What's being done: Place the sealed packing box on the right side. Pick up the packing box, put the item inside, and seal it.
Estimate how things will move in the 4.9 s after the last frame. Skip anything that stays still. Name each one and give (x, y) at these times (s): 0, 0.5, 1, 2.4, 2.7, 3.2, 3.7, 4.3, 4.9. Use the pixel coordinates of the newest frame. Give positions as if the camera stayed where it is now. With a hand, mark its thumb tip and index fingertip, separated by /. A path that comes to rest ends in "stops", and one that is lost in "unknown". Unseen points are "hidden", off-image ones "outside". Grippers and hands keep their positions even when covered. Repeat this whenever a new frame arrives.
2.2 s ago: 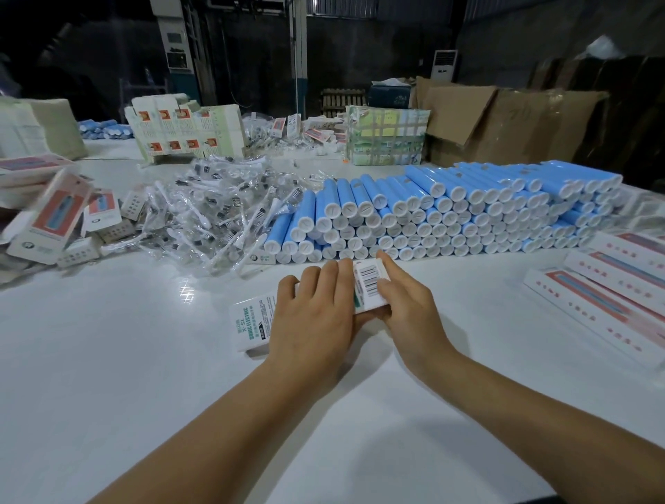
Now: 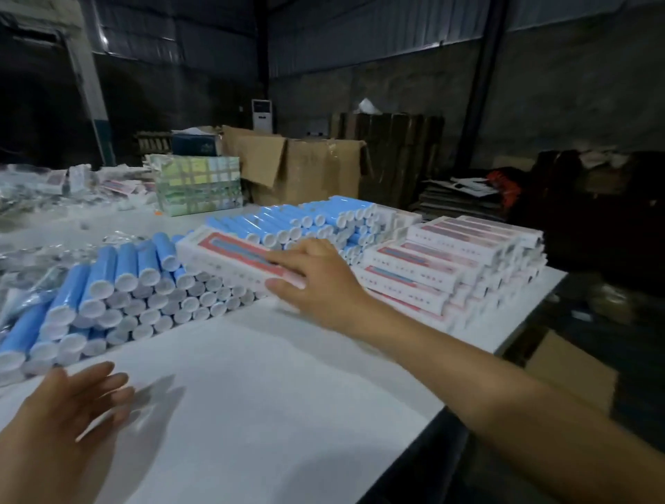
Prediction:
white and red toothbrush box: (241, 262) (440, 242) (381, 242) stops
white and red toothbrush box: hidden hidden hidden hidden hidden hidden outside (115, 419) (104, 430)
right hand: (267, 278)/(263, 248) (448, 244)/(447, 236) (274, 252)/(268, 260) unknown

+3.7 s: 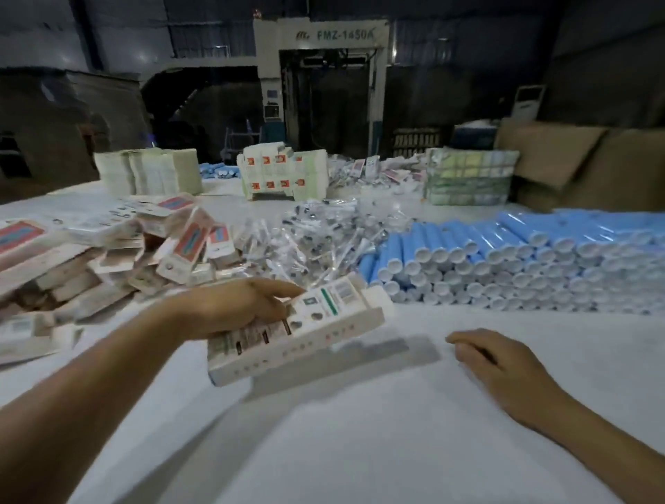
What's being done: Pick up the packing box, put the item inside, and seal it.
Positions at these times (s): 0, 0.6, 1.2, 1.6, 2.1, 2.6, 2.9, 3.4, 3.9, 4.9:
white and red toothbrush box: (295, 330) (428, 360) (423, 364) (421, 367) (419, 348) (414, 355) (410, 358) (399, 362) (406, 350) (400, 341)
blue electric toothbrush handle: hidden (538, 229) (524, 232) (518, 233) (565, 303) hidden hidden hidden hidden hidden
plastic-wrapped brush head: hidden hidden hidden hidden hidden hidden hidden (308, 295) (514, 310) hidden
left hand: (300, 303)/(317, 281) (467, 392)/(440, 323) (466, 371)/(446, 318) (443, 401)/(426, 354) (458, 355)/(431, 303) (449, 357)/(425, 311) (445, 364)/(426, 325) (433, 364)/(430, 337) (444, 353)/(421, 308) (437, 339)/(410, 293)
right hand: (455, 347)/(445, 349) (481, 346)/(471, 340) (528, 210)/(527, 219) (506, 226)/(510, 228) (568, 291)/(628, 253) (531, 326)/(518, 330) (405, 289)/(401, 293) (319, 287)/(310, 292) (549, 302)/(558, 304) (480, 326)/(473, 314)

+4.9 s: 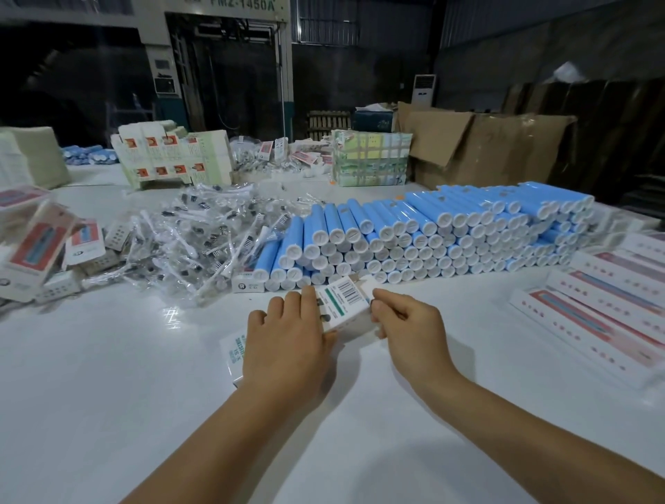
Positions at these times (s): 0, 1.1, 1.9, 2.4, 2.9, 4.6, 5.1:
white and red toothbrush box: (297, 328) (307, 339) (315, 337) (317, 333) (317, 334) (374, 251) outside
left hand: (333, 320)/(305, 277) (349, 334)/(322, 288) (359, 341)/(325, 302) (347, 349)/(320, 302) (354, 348)/(327, 296) unknown
right hand: (370, 301)/(365, 291) (368, 305)/(363, 313) (376, 299)/(361, 299) (381, 296)/(360, 295) (372, 299)/(363, 279) (413, 286)/(389, 251) outside

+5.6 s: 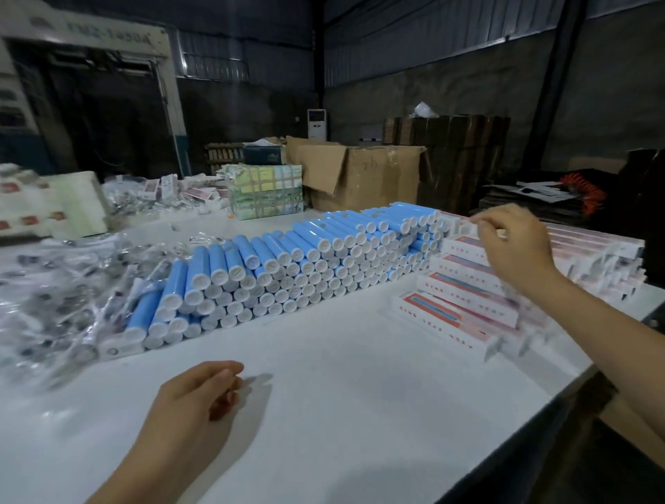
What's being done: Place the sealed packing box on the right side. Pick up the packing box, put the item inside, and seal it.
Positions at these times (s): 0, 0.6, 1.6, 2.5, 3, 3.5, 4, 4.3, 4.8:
white and red toothbrush box: hidden hidden hidden hidden (228, 442) (253, 431) (233, 353) (206, 372) (169, 405)
left hand: (231, 374)/(243, 371) (233, 385)/(245, 387) unknown
right hand: (484, 219)/(472, 219) (262, 374)/(256, 382) unknown

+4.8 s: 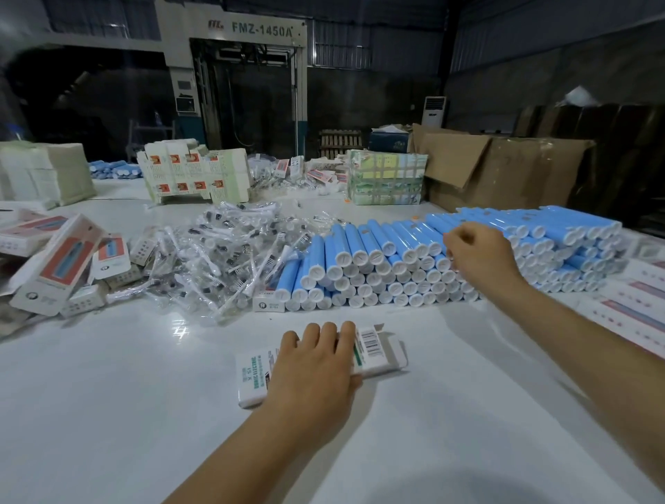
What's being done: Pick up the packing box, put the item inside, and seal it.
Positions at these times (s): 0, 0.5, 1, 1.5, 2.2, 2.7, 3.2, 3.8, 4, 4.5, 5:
white and red toothbrush box: (314, 366) (313, 366) (312, 365) (318, 361) (325, 365) (321, 364) (323, 367) (311, 357) (315, 356) (303, 346) (310, 352)
blue electric toothbrush handle: (442, 225) (441, 237) (439, 223) (425, 322) hidden hidden hidden hidden hidden hidden hidden
plastic-wrapped brush head: hidden hidden hidden hidden hidden (234, 297) (235, 276) (405, 313) (396, 316) hidden hidden
left hand: (363, 367)/(349, 315) (363, 367)/(349, 314) (363, 366)/(349, 312) (368, 357)/(349, 301) (359, 364)/(347, 312) (354, 368)/(347, 335) (354, 364)/(346, 312) (359, 363)/(339, 308) (358, 365)/(339, 316) (345, 347)/(322, 299) (361, 347)/(336, 293)
right hand: (449, 238)/(449, 253) (437, 221)/(438, 222) (429, 199)/(442, 160) (438, 306)/(466, 288) (400, 268)/(385, 282) (250, 294)/(240, 295) (248, 266)/(224, 257) (427, 303)/(434, 305) (398, 305)/(398, 307) (416, 313)/(406, 318) (380, 331)/(368, 321)

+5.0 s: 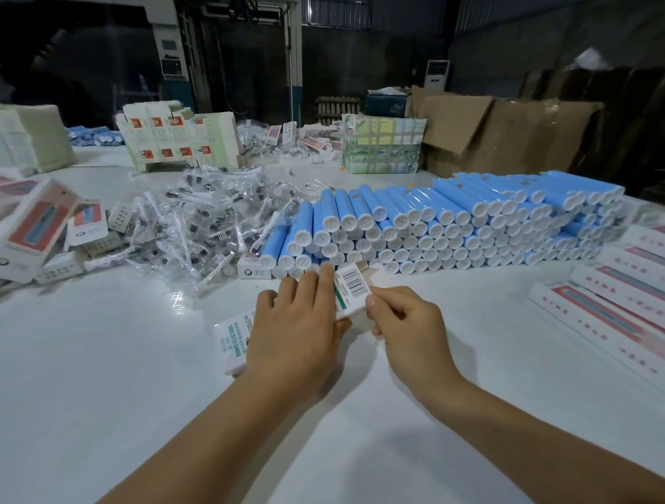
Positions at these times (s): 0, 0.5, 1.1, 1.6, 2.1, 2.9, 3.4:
white and red toothbrush box: (293, 318) (300, 325) (304, 332) (306, 325) (311, 325) (309, 324) (304, 321)
left hand: (346, 312)/(321, 258) (344, 340)/(324, 284) (365, 333)/(341, 271) (362, 330)/(330, 279) (358, 329)/(332, 276) (356, 330)/(333, 282) (364, 307)/(341, 248)
right hand: (366, 296)/(354, 286) (365, 297)/(367, 267) (364, 302)/(363, 307) (369, 284)/(353, 273) (381, 281)/(353, 286) (375, 292)/(362, 275) (369, 280)/(358, 263)

